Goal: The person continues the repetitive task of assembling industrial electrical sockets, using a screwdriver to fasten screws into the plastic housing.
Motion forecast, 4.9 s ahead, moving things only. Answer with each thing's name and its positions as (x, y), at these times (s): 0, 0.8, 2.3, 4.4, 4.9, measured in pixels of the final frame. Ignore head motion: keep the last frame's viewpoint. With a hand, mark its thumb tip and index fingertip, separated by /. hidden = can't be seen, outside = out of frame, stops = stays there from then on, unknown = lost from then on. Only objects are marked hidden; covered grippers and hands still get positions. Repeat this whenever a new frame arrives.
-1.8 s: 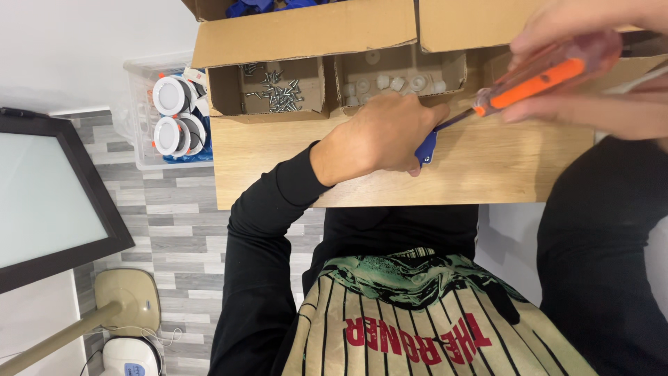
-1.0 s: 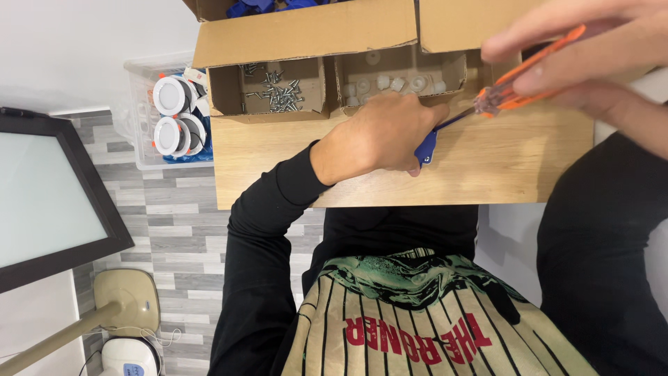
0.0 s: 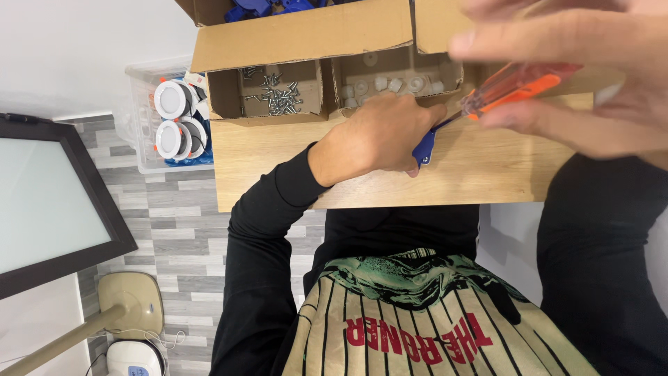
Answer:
orange-handled screwdriver: (501, 91) (494, 98) (533, 83) hidden hidden
assembled white socket with blue lid: (422, 147) (421, 147) (423, 148) outside outside
left hand: (410, 174)/(427, 123) (409, 173)/(429, 123) (410, 175)/(438, 114) outside (269, 54)/outside
right hand: (484, 125)/(470, 48) (449, 123)/(451, 72) (477, 103)/(502, 39) unknown

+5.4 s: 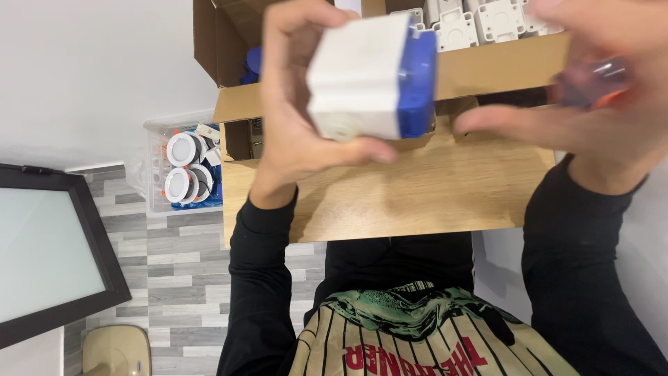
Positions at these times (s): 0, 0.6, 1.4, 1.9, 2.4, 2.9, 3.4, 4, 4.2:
orange-handled screwdriver: (592, 84) (495, 125) (540, 71) (553, 132) (551, 107) (569, 84) (558, 158) (534, 90) (529, 86)
assembled white socket with blue lid: (372, 79) (414, 86) (435, 72) (433, 101) (422, 79) (431, 78) (420, 76) (425, 77) (432, 74)
left hand: (391, 152)/(333, 20) (434, 161)/(385, 31) (429, 133)/(399, 70) (422, 173)/(391, 5) (407, 133)/(390, 37) (389, 98)/(402, 79) (419, 147)/(387, 10) (407, 129)/(378, 84) (396, 121)/(387, 103)
right hand: (467, 126)/(549, 5) (438, 111)/(451, 62) (462, 139)/outside (450, 128)/(491, 70) (447, 162)/(485, 32) (443, 124)/(499, 18) (487, 123)/(484, 83) (466, 152)/outside (450, 141)/outside

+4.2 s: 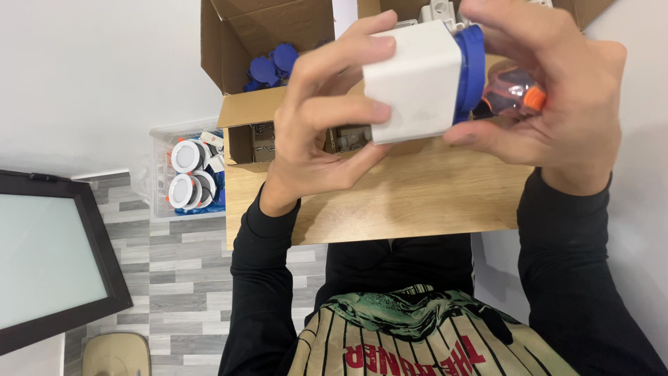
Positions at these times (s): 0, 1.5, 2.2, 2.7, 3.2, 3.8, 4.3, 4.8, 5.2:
orange-handled screwdriver: (514, 93) (555, 107) (565, 146) (521, 131) (526, 121) (513, 146) (642, 115) (652, 114) (662, 104)
assembled white socket with blue lid: (423, 82) (425, 103) (434, 110) (411, 104) (415, 106) (393, 127) (366, 116) (274, 138) (127, 140)
left hand: (390, 126)/(380, 109) (401, 149)/(386, 75) (409, 178)/(370, 26) (413, 174)/(390, 65) (410, 158)/(387, 44) (406, 178)/(403, 75) (383, 172)/(335, 80) (290, 185)/(275, 80) (68, 149)/(105, 99)
right hand: (442, 145)/(482, 8) (439, 145)/(477, 51) (455, 148)/(487, 84) (430, 178)/(455, 69) (425, 150)/(462, 61) (439, 148)/(449, 94) (544, 151)/(618, 25) (609, 170)/(633, 29) (570, 132)/(622, 13)

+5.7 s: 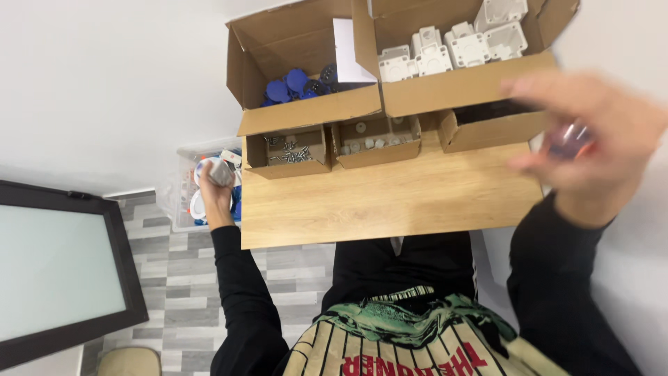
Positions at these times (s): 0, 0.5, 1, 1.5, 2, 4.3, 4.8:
orange-handled screwdriver: (568, 140) (446, 198) (436, 192) (438, 177) stops
left hand: (211, 161)/(210, 161) (255, 172)/(254, 172) (208, 144)/(212, 145) (280, 50)/(279, 42) (350, 80)/(347, 74) (388, 208)/(379, 184) (400, 212)/(377, 192)
right hand: (506, 167)/(519, 92) (410, 201)/(420, 182) (401, 189)/(414, 182) (410, 184)/(416, 170) (408, 183)/(413, 169) unknown

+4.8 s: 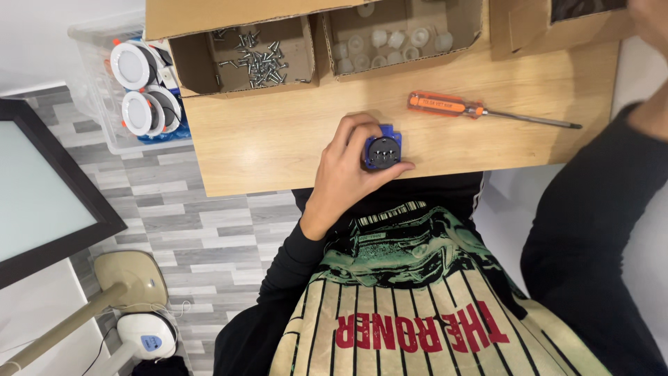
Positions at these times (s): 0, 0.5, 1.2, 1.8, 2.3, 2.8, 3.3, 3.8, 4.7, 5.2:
black square gasket: hidden (529, 95) (383, 147) (379, 149) (379, 149) (380, 149) (382, 151) (382, 150) (380, 161) (377, 156)
left hand: (410, 163)/(380, 135) (412, 191)/(376, 125) (367, 154)/(372, 155) (367, 159)/(375, 161) (367, 162)/(375, 161) (365, 164)/(374, 162) (364, 168)/(375, 169) (375, 175)/(370, 145) (383, 172)/(378, 137) (385, 165)/(367, 124)

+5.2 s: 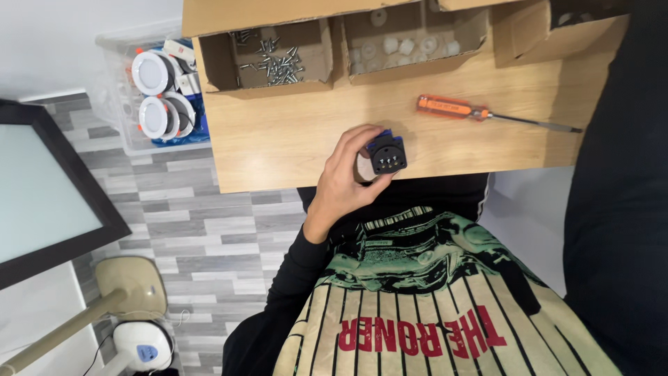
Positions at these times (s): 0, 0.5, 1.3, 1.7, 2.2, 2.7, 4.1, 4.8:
blue socket cover with black terminal core: (386, 155) (375, 158) (368, 170) (374, 176) (377, 176) (384, 182) (356, 163) (405, 156)
black square gasket: (388, 159) (376, 162) (369, 174) (377, 178) (379, 178) (385, 186) (356, 167) hidden
white plastic socket housing: hidden hidden (406, 152) (396, 133) (396, 133) (396, 133) (408, 153) (421, 148)
left hand: (395, 169)/(379, 128) (387, 171)/(369, 131) (383, 190)/(366, 138) (381, 192)/(374, 139) (384, 194)/(376, 138) (368, 183)/(378, 150) (360, 191)/(340, 141) (411, 181)/(407, 149)

